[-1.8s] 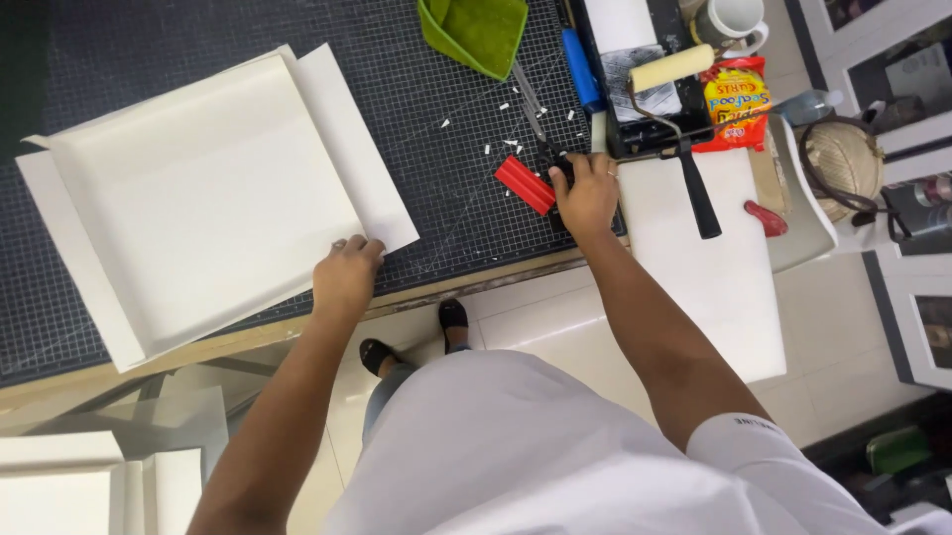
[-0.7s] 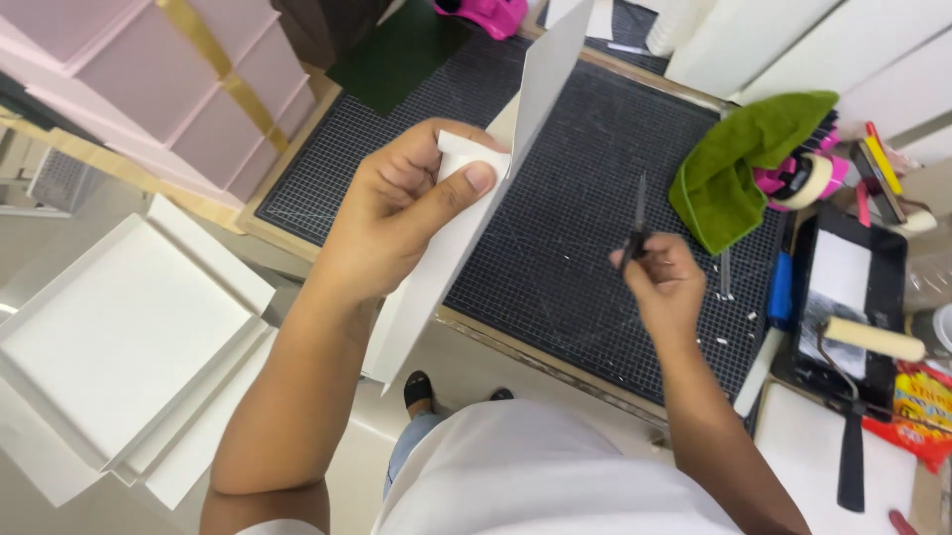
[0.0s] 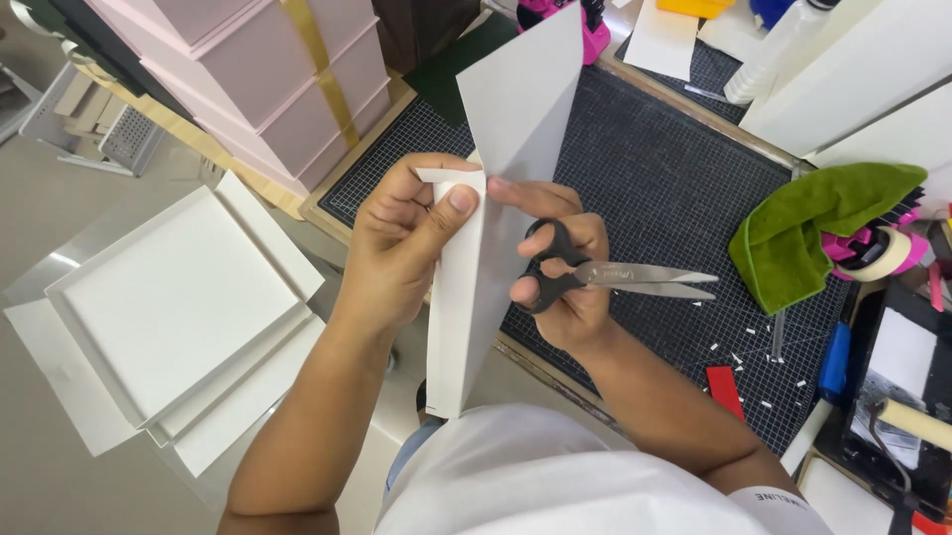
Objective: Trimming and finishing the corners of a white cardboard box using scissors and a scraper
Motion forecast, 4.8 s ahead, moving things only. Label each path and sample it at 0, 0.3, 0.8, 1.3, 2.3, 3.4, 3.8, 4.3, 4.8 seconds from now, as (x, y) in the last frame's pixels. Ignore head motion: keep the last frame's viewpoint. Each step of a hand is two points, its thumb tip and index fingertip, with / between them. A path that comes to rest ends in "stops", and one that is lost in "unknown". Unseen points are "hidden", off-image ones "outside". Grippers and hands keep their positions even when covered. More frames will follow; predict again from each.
white cardboard box lid: (491, 215) (477, 215) (483, 234) (487, 230) (474, 269) (490, 319) (528, 347) (529, 353) (507, 346)
black-handled scissors: (595, 273) (601, 233) (513, 233) (501, 237) (540, 327) (700, 309) (686, 318) (676, 323) (638, 319)
left hand: (467, 192)/(472, 174) (455, 190)/(453, 177) (463, 214)/(470, 193) (468, 234)/(473, 210) (491, 102)/(554, 166) (625, 284)/(664, 253) (673, 293)/(668, 276) (691, 321)/(682, 214) (613, 288)/(680, 206)
right hand: (520, 285)/(529, 253) (529, 266)/(534, 235) (496, 280)/(545, 252) (489, 279)/(550, 243) (499, 340)/(508, 298) (648, 310)/(647, 294) (632, 315)/(640, 303) (635, 316)/(649, 298) (595, 335)/(630, 322)

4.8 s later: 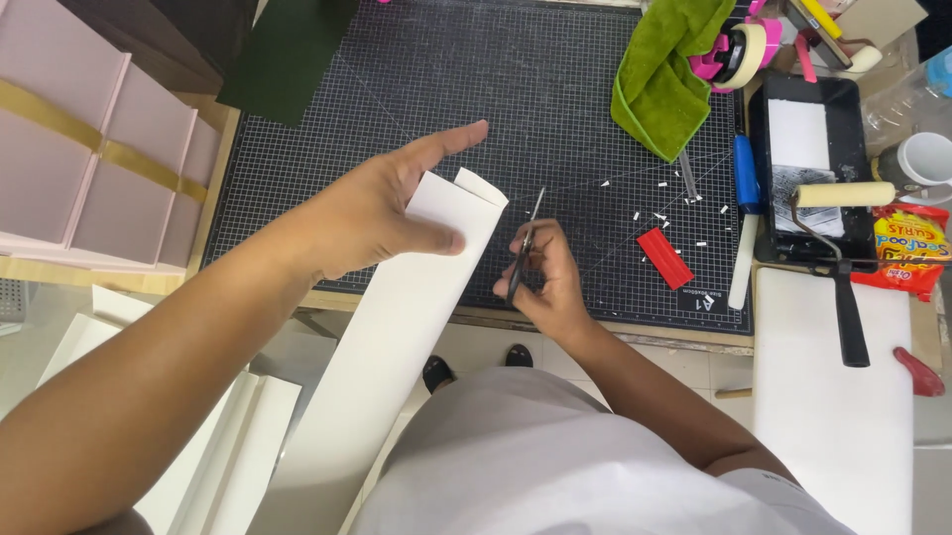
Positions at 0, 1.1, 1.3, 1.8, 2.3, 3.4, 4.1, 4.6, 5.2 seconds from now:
white cardboard box lid: (379, 357) (291, 290) (424, 195) (448, 220) (384, 219) (331, 316) (310, 328) (425, 222) (433, 225)
black-handled scissors: (525, 247) (550, 200) (574, 176) (642, 194) (564, 201) (429, 244) (454, 192) (602, 156) (553, 268)
left hand: (456, 245)/(483, 127) (321, 198)/(354, 39) (360, 299)/(471, 146) (403, 370)/(474, 320) (526, 166)/(506, 96) (395, 197)/(368, 232) (379, 222)/(387, 238) (484, 397)/(513, 381) (426, 75)/(452, 90)
right hand: (494, 282)/(520, 252) (525, 222)/(514, 224) (569, 186)/(550, 207) (647, 199)/(598, 207) (558, 216)/(523, 224) (405, 277)/(427, 243) (417, 226)/(412, 193) (541, 217)/(519, 202) (497, 292)/(496, 255)

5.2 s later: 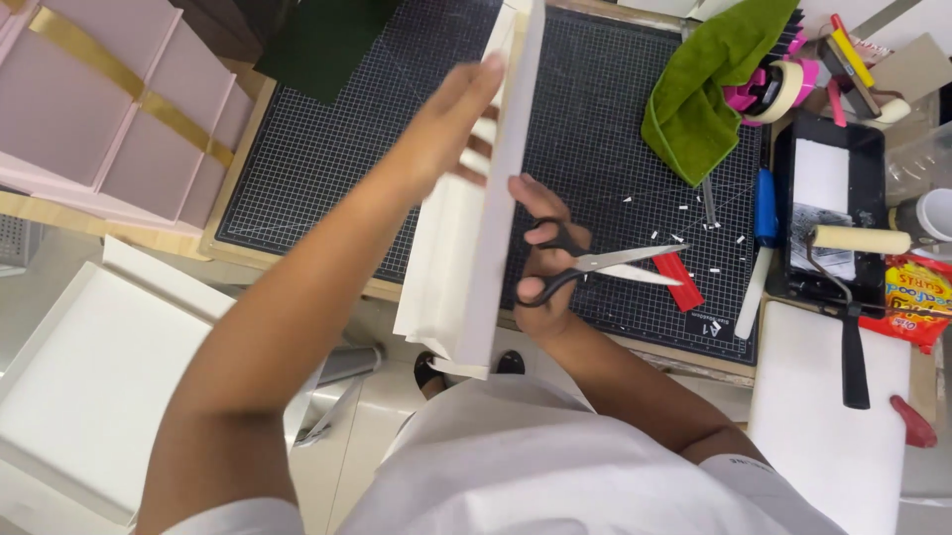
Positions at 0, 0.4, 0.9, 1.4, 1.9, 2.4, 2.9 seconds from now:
white cardboard box lid: (473, 208) (475, 206) (492, 218) (479, 240) (480, 276) (476, 298) (468, 304)
black-handled scissors: (588, 263) (592, 239) (634, 241) (678, 256) (637, 208) (575, 218) (568, 214)
left hand: (492, 59)/(504, 81) (529, 28)/(532, 48) (562, 47)/(564, 43) (579, 92)/(586, 94) (583, 144)/(580, 154) (582, 162)/(570, 183) (577, 164)/(566, 189)
right hand: (532, 279)/(531, 245) (532, 262)/(529, 218) (554, 272)/(555, 219) (591, 291)/(586, 230) (584, 231)/(605, 225) (537, 256)/(566, 234) (533, 237)/(559, 238)

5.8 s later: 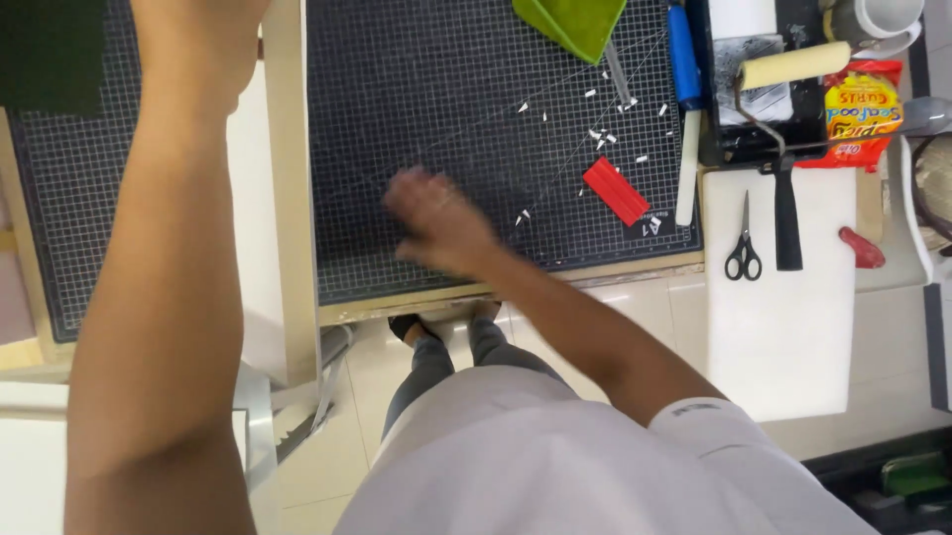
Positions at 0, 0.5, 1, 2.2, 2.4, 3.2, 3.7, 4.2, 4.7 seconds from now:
white cardboard box lid: hidden (285, 187) (320, 177) (334, 179) (328, 171) (316, 186) (318, 184) (315, 180) (319, 173)
red plastic scraper: (616, 192) (616, 192) (643, 208) (653, 207) stops
thin brown glue brush: hidden hidden hidden (853, 59) (834, 54) (576, 215) (556, 232) (755, 125) (849, 47)
right hand: (391, 254)/(382, 192) (486, 219)/(493, 160) (637, 164)/(649, 139) (847, 47)/(833, 60) (837, 43)/(824, 54) (597, 197)/(581, 209) (570, 213)/(557, 229) (804, 125)/(770, 137) (858, 38)/(839, 52)

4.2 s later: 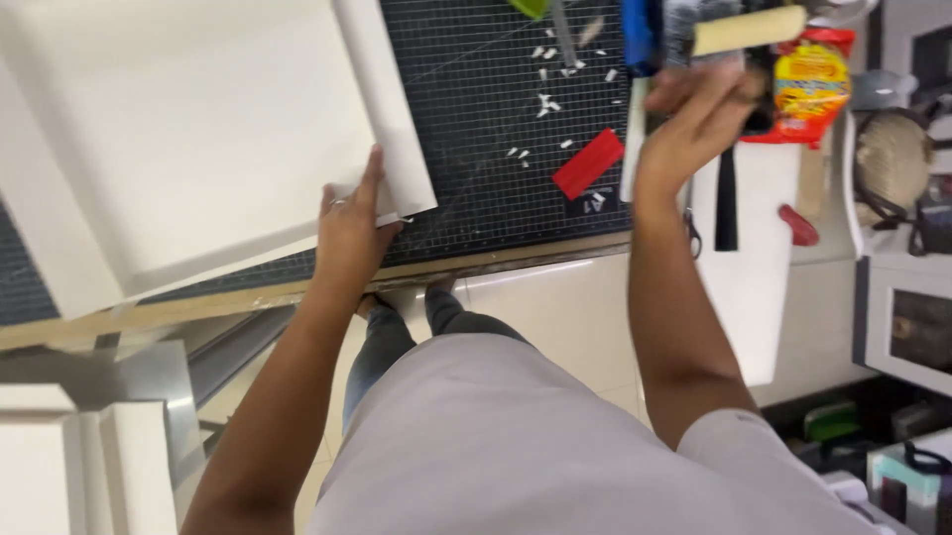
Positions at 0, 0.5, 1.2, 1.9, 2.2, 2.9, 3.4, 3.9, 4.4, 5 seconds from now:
white cardboard box lid: (193, 126) (199, 118) (193, 130) (201, 135) (201, 137) (196, 155) (210, 148) stops
thin brown glue brush: (684, 71) outside (608, 87) (478, 191) (500, 177) (747, 5) (568, 82) (478, 99) (481, 98) outside
left hand: (394, 230)/(374, 150) (396, 228)/(374, 147) (399, 228)/(374, 146) (399, 230)/(376, 150) (398, 231)/(375, 150) (321, 347)/(318, 250) (402, 172)/(368, 107) (400, 174)/(367, 109) (400, 175)/(366, 110) (374, 187)/(379, 160)
right hand: (734, 73)/(701, 87) outside (681, 69)/(628, 79) (499, 169)/(481, 187) (532, 154)/(507, 168) outside (622, 74)/(598, 75) (501, 82)/(486, 93) (515, 83)/(495, 91) outside

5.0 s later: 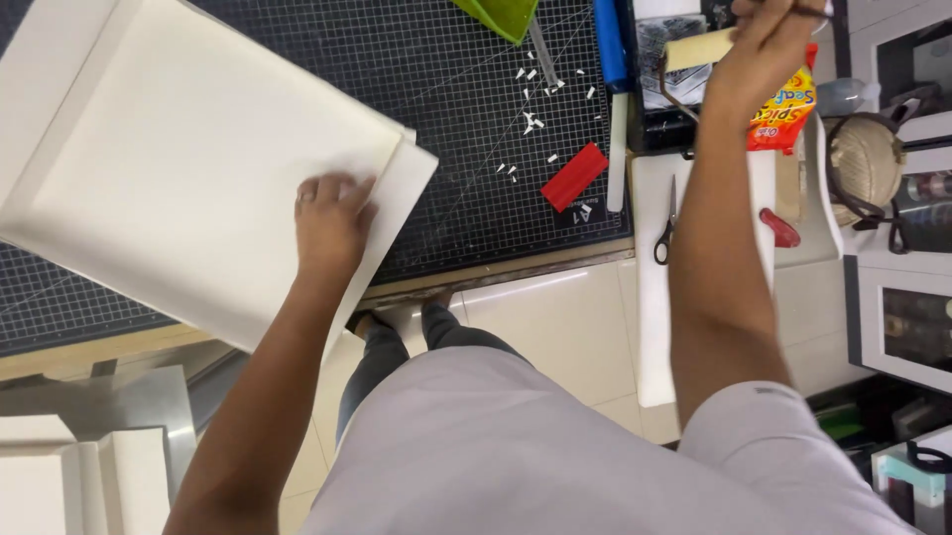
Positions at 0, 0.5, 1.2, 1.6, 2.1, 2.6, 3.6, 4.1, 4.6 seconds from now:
white cardboard box lid: (201, 171) (184, 177) (194, 184) (179, 174) (172, 168) (178, 181) (200, 180) stops
thin brown glue brush: (796, 7) (718, 0) (707, 53) (693, 104) (714, 81) (433, 224) (479, 121) (413, 28) (414, 37)
left hand: (367, 205)/(371, 178) (279, 320)/(291, 301) (357, 234)/(360, 204) (322, 271)/(327, 251) (325, 281)/(318, 257) (373, 260)/(356, 247) (385, 323)/(353, 306) (376, 180)/(333, 125) (375, 181)/(333, 125)
right hand: outside outside (699, 39)/(692, 61) (690, 97)/(678, 94) (752, 87)/(725, 89) (442, 203)/(430, 223) (508, 103)/(487, 111) (425, 6)/(411, 22) (431, 11)/(416, 32)

